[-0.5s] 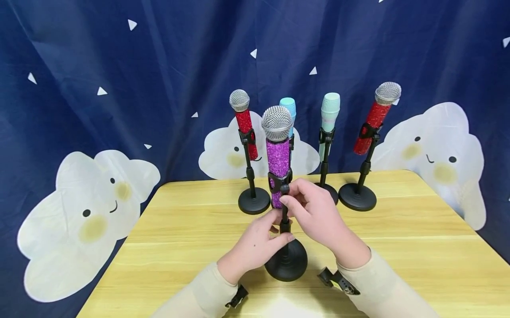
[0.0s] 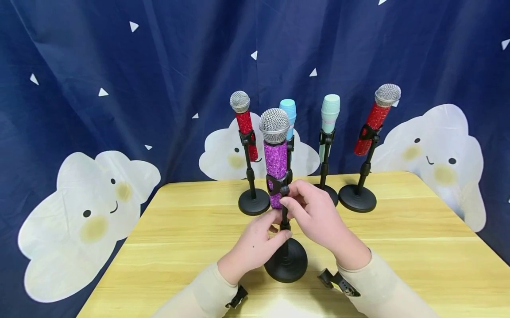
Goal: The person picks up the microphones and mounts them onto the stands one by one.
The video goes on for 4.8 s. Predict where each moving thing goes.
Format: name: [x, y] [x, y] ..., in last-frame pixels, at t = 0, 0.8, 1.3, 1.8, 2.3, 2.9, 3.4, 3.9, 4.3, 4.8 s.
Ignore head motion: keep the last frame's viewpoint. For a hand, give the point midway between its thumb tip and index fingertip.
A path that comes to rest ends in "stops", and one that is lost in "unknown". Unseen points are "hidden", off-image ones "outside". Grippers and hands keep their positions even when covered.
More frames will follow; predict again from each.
purple glitter microphone with black stand: [279, 185] [281, 186] [281, 187] [282, 187] [281, 187] [281, 187] [281, 187] [280, 188] [276, 188] [225, 173]
left hand: [289, 227] [288, 228] [288, 227] [289, 228] [287, 229] [287, 230] [287, 233] [283, 243] [281, 271] [238, 249]
right hand: [283, 201] [284, 203] [284, 203] [284, 204] [284, 204] [284, 204] [285, 204] [288, 212] [295, 274] [247, 255]

